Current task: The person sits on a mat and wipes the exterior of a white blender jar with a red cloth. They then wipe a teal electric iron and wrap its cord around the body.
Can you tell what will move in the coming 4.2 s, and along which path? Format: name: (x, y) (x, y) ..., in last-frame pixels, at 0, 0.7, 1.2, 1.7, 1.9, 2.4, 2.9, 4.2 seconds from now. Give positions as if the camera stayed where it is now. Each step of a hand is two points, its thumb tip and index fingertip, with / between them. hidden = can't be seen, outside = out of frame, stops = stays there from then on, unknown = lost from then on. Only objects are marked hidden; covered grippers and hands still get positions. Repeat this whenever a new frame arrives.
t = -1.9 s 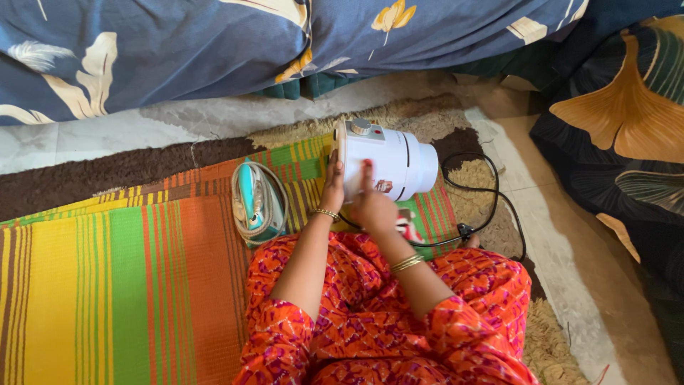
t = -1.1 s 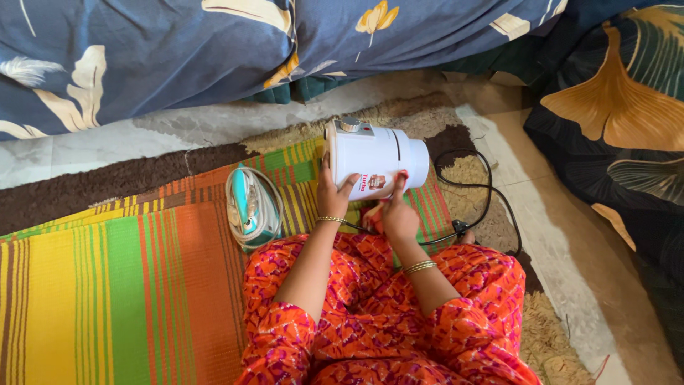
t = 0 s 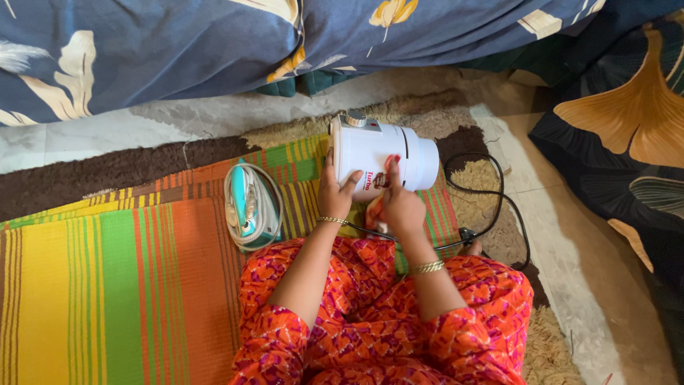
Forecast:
white blender base with black cord: (383, 157) (387, 162) (388, 162) (387, 167) (385, 172) stops
red and white cloth: (375, 214) (367, 219) (387, 214) (402, 224) (405, 234) (371, 228) (373, 225) (396, 237)
left hand: (362, 173)/(330, 150) (361, 179)/(333, 152) (356, 193)/(339, 164) (353, 204)/(339, 178) (343, 196)/(334, 182) (337, 185)/(328, 179) (345, 178)/(320, 171) (340, 180)/(326, 180)
right hand: (388, 190)/(393, 159) (365, 188)/(365, 154) (401, 189)/(402, 155) (369, 214)/(387, 175) (357, 223)/(367, 181) (371, 195)/(371, 163) (382, 188)/(393, 159) (353, 222)/(359, 182)

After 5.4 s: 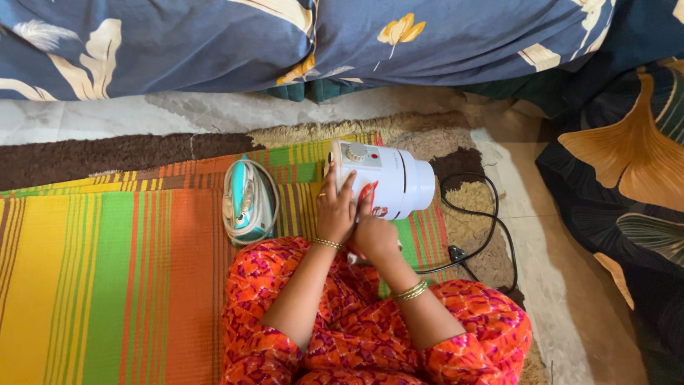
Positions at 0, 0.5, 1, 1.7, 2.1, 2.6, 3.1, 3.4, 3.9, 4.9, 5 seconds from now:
red and white cloth: (356, 255) (354, 254) (360, 255) (362, 248) (365, 242) (367, 244) (366, 243) (365, 237) (351, 193) (371, 234) (376, 234)
left hand: (351, 196)/(352, 171) (348, 196)/(350, 173) (350, 191)/(349, 170) (347, 191)/(350, 169) (346, 191)/(334, 164) (342, 199)/(337, 188) (332, 191)/(330, 179) (336, 190)/(334, 180) (339, 188)/(332, 175) (358, 194)/(329, 168) (357, 194)/(328, 168)
right hand: (363, 223)/(378, 189) (355, 227)/(364, 193) (363, 238)/(366, 189) (359, 218)/(362, 185) (362, 205)/(364, 181) (353, 212)/(346, 183) (363, 218)/(350, 198) (364, 209)/(359, 183) (348, 220)/(359, 187) (393, 221)/(415, 203) (396, 223)/(419, 208)

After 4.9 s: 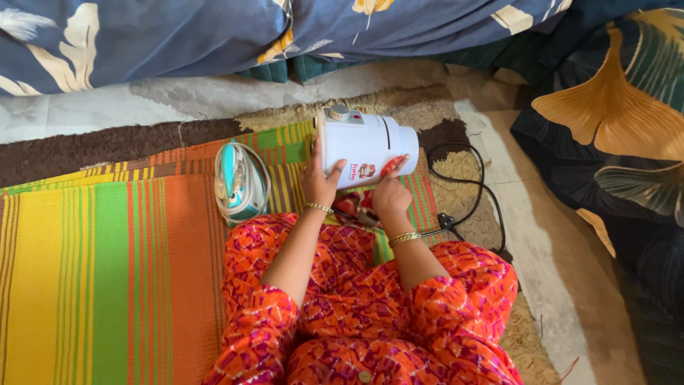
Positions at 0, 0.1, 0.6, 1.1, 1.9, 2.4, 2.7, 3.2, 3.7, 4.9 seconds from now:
white blender base with black cord: (367, 148) (367, 149) (376, 144) (372, 139) (366, 138) (369, 139) (373, 144) (366, 153) (361, 156) (379, 155)
red and white cloth: (361, 204) (367, 205) (374, 191) (374, 191) (365, 198) (363, 200) (394, 181) (395, 205) (393, 202) (416, 172)
left hand: (345, 162)/(315, 138) (344, 162)/(314, 138) (374, 166)/(372, 118) (374, 166)/(367, 105) (376, 128)/(361, 109) (378, 129)/(364, 107) (371, 138)/(342, 103) (347, 156)/(309, 136) (326, 162)/(309, 145) (343, 181)/(335, 170)
right hand: (381, 190)/(402, 171) (385, 192)/(407, 177) (407, 152)/(420, 145) (392, 158)/(411, 151) (385, 157)/(392, 162) (389, 167)/(394, 172) (432, 153)/(434, 150) (414, 154)/(418, 158) (410, 144)/(413, 157) (446, 133)/(451, 127)

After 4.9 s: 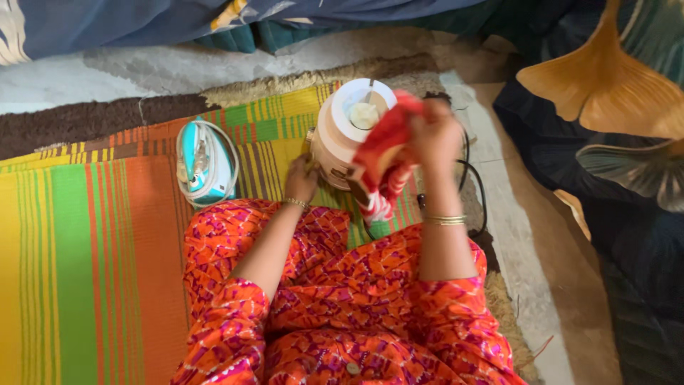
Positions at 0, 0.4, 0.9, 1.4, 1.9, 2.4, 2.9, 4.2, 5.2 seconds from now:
red and white cloth: (387, 158) (435, 196) (401, 200) (406, 194) (442, 159) (561, 147) (586, 153) (387, 199) (406, 202)
left hand: (315, 166)/(306, 154) (385, 230)/(392, 229) (381, 229)/(384, 227) (390, 235)/(386, 227) (391, 221)/(388, 211) (350, 193)/(344, 188) (264, 151)/(268, 155) (266, 145)/(274, 147) (321, 148)/(298, 137)
right hand: (418, 115)/(424, 108) (464, 134)/(473, 137) (419, 199)/(429, 197) (421, 203)/(431, 197) (441, 130)/(447, 133) (618, 152)/(606, 122) (640, 164)/(638, 123) (353, 202)/(354, 199) (407, 178)/(411, 182)

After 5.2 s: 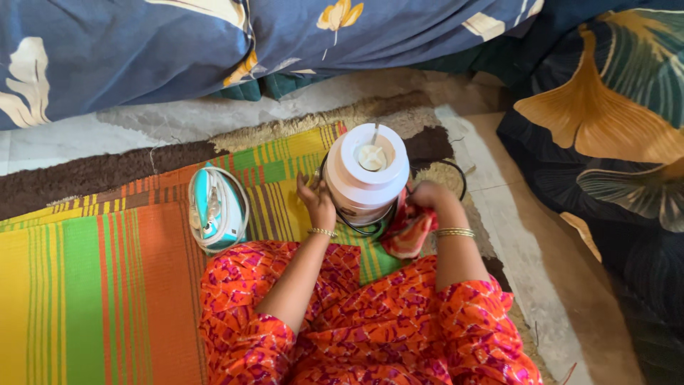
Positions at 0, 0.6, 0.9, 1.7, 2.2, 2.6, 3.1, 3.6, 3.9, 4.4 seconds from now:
red and white cloth: (408, 228) (406, 231) (408, 227) (406, 231) (408, 236) (411, 225) (417, 206) (417, 211) (410, 217) (405, 223)
left hand: (321, 181)/(300, 172) (382, 232)/(382, 239) (341, 217)/(340, 223) (248, 185)/(272, 183) (211, 199)/(237, 187) (204, 185)/(225, 174) (234, 150)/(248, 144) (289, 172)/(289, 167) (349, 207)/(345, 198) (353, 216)/(348, 212)
right hand: (407, 204)/(411, 207) (384, 201)/(394, 208) (386, 196)/(394, 201) (404, 180)/(409, 180) (400, 208)/(399, 204) (340, 278)/(346, 269) (417, 144)/(418, 150) (417, 178)/(426, 186) (390, 185)/(394, 196) (402, 174)/(402, 186)

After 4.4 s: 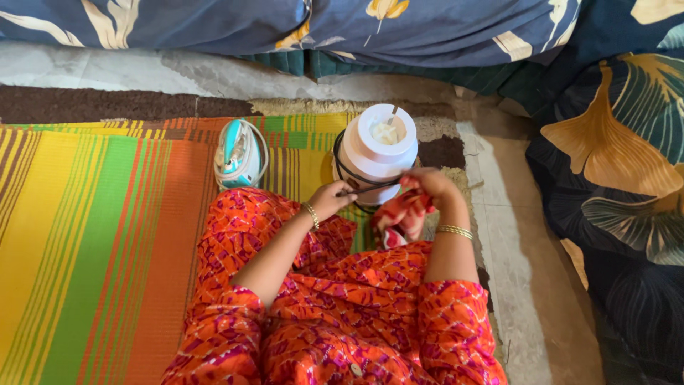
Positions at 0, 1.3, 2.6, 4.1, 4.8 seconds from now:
white blender base with black cord: (375, 155) (375, 169) (490, 221) stops
red and white cloth: (402, 217) (410, 205) (505, 262) (471, 289) (463, 281)
teal and white electric iron: (239, 155) (239, 155) (239, 155) (353, 196) (350, 193)
left hand: (356, 199)/(352, 196) (347, 205)/(334, 187) (317, 156)/(304, 137) (341, 200)/(342, 199) (346, 213)/(342, 207)
right hand: (408, 171)/(406, 183) (402, 154)/(412, 149) (583, 218)/(581, 212) (370, 202)/(368, 205) (361, 186)/(367, 200)

